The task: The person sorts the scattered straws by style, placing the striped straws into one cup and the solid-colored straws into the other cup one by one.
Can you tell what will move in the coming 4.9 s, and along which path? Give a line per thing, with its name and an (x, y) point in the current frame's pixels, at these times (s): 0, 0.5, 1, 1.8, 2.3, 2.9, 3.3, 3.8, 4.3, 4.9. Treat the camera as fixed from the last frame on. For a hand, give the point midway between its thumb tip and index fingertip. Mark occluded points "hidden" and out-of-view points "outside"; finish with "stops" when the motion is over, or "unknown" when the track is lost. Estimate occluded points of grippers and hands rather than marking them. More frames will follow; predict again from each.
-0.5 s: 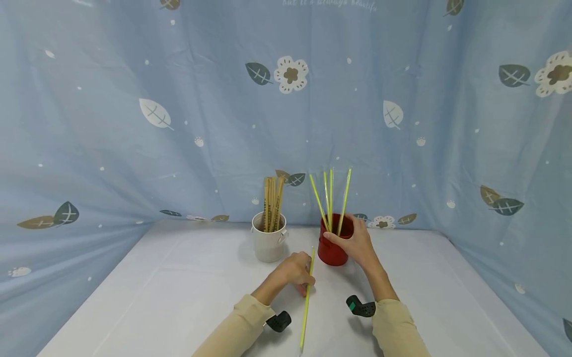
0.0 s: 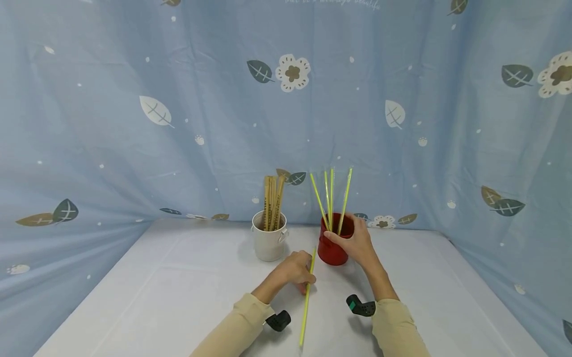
yellow-green straw: (307, 297) (306, 280) (309, 255) (318, 205) (322, 180) (331, 182) (333, 195) (337, 206) (337, 210) (336, 210)
left hand: (311, 278) (309, 253) (312, 227) (318, 189) (320, 167) (331, 170) (333, 182) (336, 193) (337, 197) (335, 200)

